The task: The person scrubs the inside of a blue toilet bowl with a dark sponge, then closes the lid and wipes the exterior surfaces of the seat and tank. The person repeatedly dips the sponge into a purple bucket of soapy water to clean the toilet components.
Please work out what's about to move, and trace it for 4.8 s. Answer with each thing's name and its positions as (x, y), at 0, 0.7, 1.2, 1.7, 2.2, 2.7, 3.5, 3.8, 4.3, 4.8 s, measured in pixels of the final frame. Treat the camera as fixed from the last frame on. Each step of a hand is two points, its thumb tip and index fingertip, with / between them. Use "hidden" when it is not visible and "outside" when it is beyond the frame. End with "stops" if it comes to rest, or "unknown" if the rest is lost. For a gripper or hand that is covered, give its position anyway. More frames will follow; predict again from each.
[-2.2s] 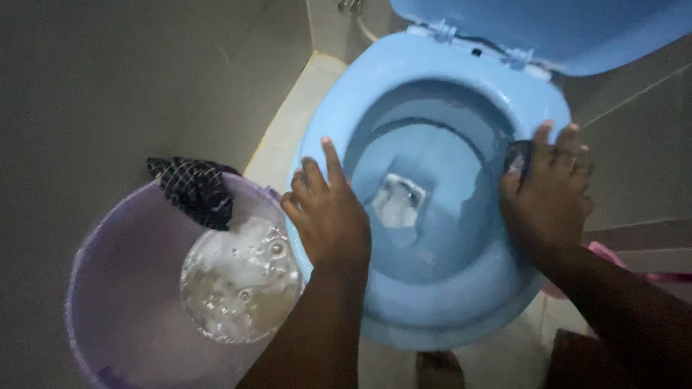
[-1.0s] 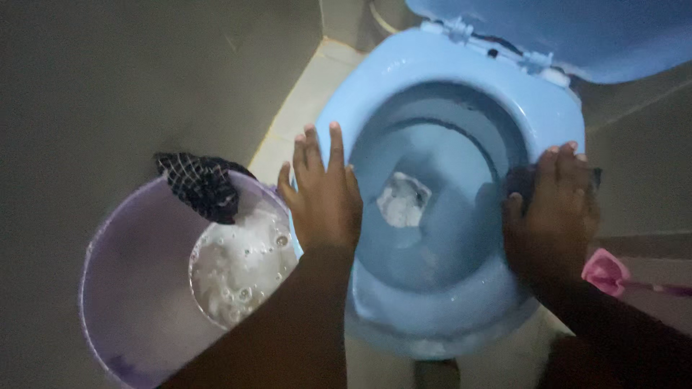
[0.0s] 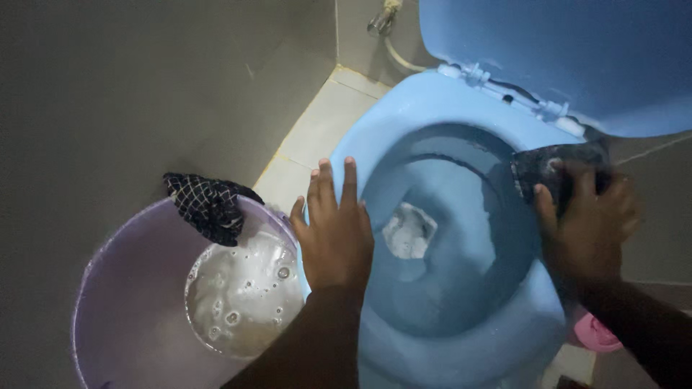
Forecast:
dark scrubbing sponge: (555, 173) (505, 116) (468, 95) (459, 98) (444, 110) (375, 120) (352, 138) (375, 103) (338, 134) (311, 173)
left hand: (361, 205)/(347, 158) (362, 205)/(348, 160) (363, 203)/(346, 158) (350, 199)/(335, 152) (355, 204)/(324, 161) (347, 194)/(317, 163) (337, 197)/(309, 162) (329, 196)/(303, 172) (239, 219)/(250, 211) (230, 240)/(237, 232)
right hand: (534, 192)/(563, 166) (495, 144)/(510, 106) (467, 124)/(467, 86) (459, 128)/(462, 87) (458, 134)/(443, 107) (360, 136)/(368, 112) (331, 173)/(335, 140) (345, 130)/(358, 101) (301, 166)/(327, 117) (283, 198)/(312, 138)

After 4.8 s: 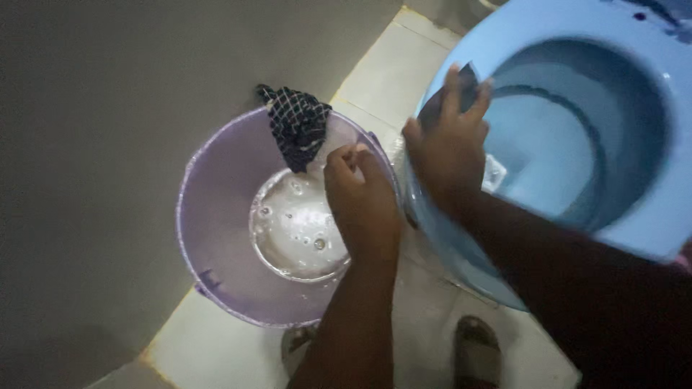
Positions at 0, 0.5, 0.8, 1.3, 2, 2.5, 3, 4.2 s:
dark scrubbing sponge: (448, 102) (440, 143) (467, 245) (488, 273) (616, 216) (672, 178) (684, 141) (669, 111)
left hand: (363, 152)/(356, 151) (385, 167)/(377, 167) (402, 172)/(382, 168) (455, 207)/(427, 161) (440, 213)/(427, 160) (449, 178)/(439, 150) (469, 158)/(454, 108) (477, 141)/(478, 90)
right hand: (409, 124)/(460, 63) (404, 175)/(437, 118) (435, 277)/(448, 210) (454, 296)/(463, 227) (572, 238)/(574, 208) (614, 204)/(655, 155) (636, 174)/(679, 113) (643, 147)/(678, 90)

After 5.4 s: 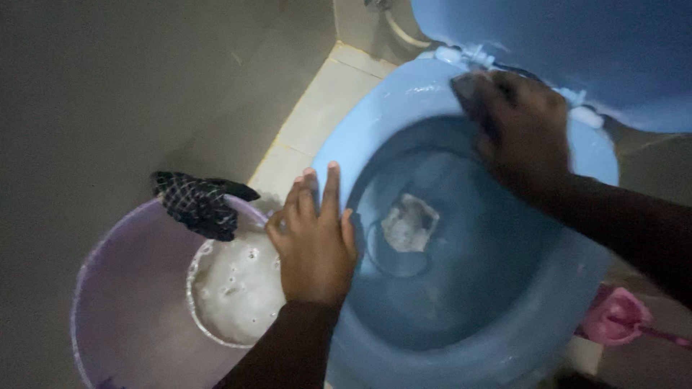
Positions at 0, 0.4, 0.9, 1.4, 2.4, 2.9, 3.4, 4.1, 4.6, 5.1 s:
dark scrubbing sponge: (481, 102) (509, 113) (451, 96) (386, 87) (390, 89) (379, 100) (354, 135) (361, 316) (417, 357) (485, 300)
left hand: (348, 216)/(330, 167) (351, 214)/(331, 166) (347, 212)/(328, 163) (351, 211)/(312, 164) (328, 206)/(304, 174) (323, 210)/(301, 179) (317, 205)/(281, 174) (358, 238)/(303, 204) (356, 278)/(322, 211) (363, 278)/(322, 210)
right hand: (479, 141)/(476, 79) (496, 140)/(499, 89) (448, 131)/(445, 74) (374, 116)/(382, 91) (368, 115)/(371, 90) (361, 128)/(357, 104) (329, 158)/(326, 133) (337, 338)/(350, 291) outside/(394, 334) (489, 334)/(466, 304)

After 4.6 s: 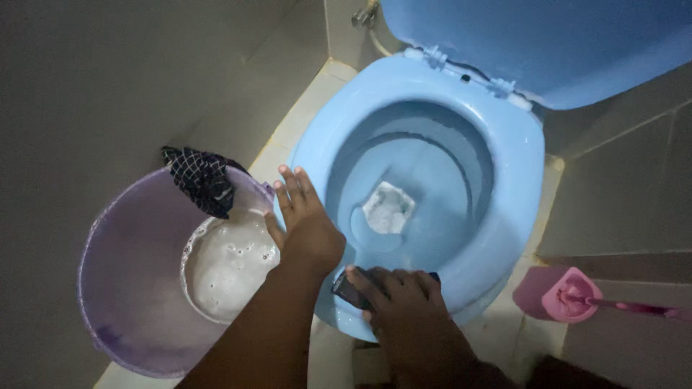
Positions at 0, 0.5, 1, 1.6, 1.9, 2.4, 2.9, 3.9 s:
dark scrubbing sponge: (373, 289) (436, 250) (475, 201) (502, 151) (507, 160) (501, 139) (489, 120) (474, 104)
left hand: (323, 230)/(294, 168) (330, 230)/(294, 167) (320, 200)/(289, 164) (327, 180)/(297, 165) (331, 160)/(307, 130) (343, 154)/(309, 122) (344, 150)/(312, 116) (346, 147)/(315, 113)
right hand: (366, 319)/(353, 268) (439, 278)/(420, 254) (452, 227)/(460, 198) (485, 171)/(495, 134) (483, 184)/(500, 143) (489, 162)/(514, 113) (481, 153)/(488, 102) (476, 137)/(466, 91)

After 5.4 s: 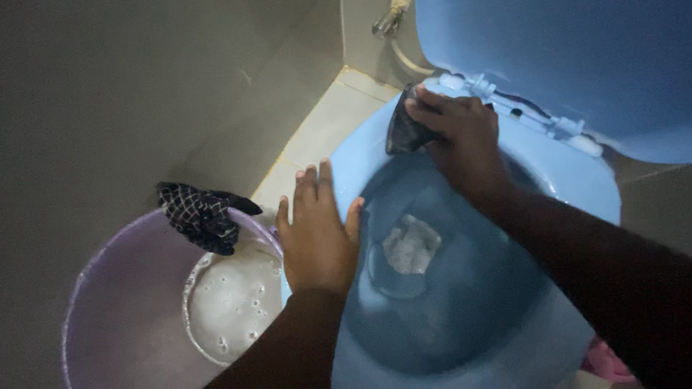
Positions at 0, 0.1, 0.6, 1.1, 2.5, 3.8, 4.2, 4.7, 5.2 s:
dark scrubbing sponge: (413, 123) (384, 138) (379, 142) (471, 119) (562, 214) (542, 293) (503, 325) (387, 369) (336, 379)
left hand: (359, 201)/(319, 163) (360, 199)/(323, 160) (361, 198)/(323, 159) (363, 198)/(325, 157) (362, 194)/(327, 153) (341, 200)/(340, 167) (343, 259)/(355, 215) (352, 262)/(360, 238) (364, 266)/(358, 225)
right hand: (424, 147)/(405, 112) (400, 150)/(370, 127) (398, 157)/(365, 133) (477, 157)/(468, 104) (538, 248)/(578, 204) (520, 313)/(547, 275) (491, 344)/(499, 306) outside/(377, 348) outside/(328, 359)

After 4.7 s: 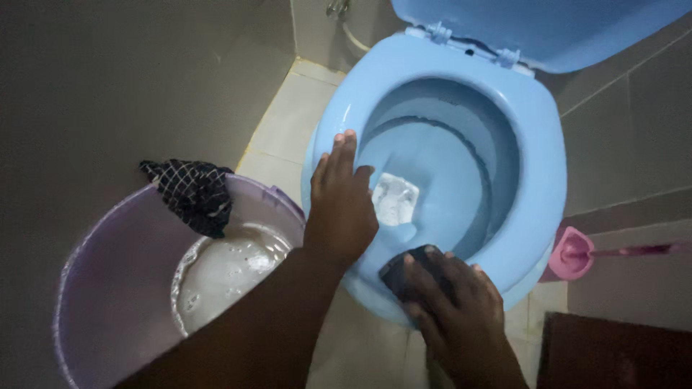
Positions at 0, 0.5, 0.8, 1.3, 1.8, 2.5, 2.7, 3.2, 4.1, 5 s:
dark scrubbing sponge: (416, 277) (375, 288) (361, 275) (516, 215) (530, 172) (527, 181) (532, 140) (533, 111) (503, 63) (421, 35)
left hand: (366, 191)/(369, 169) (373, 202)/(361, 167) (386, 198)/(359, 169) (350, 208)/(345, 190) (380, 218)/(362, 177) (378, 209)/(364, 159) (351, 174)/(336, 125) (360, 165)/(343, 123) (363, 158)/(341, 118) (346, 144)/(315, 114)
right hand: (408, 308)/(405, 257) (374, 323)/(366, 269) (368, 318)/(364, 264) (487, 225)/(542, 202) (501, 188)/(559, 157) (501, 201)/(538, 155) (513, 164)/(545, 116) (522, 140)/(543, 89) (502, 87)/(507, 46) (420, 56)/(413, 16)

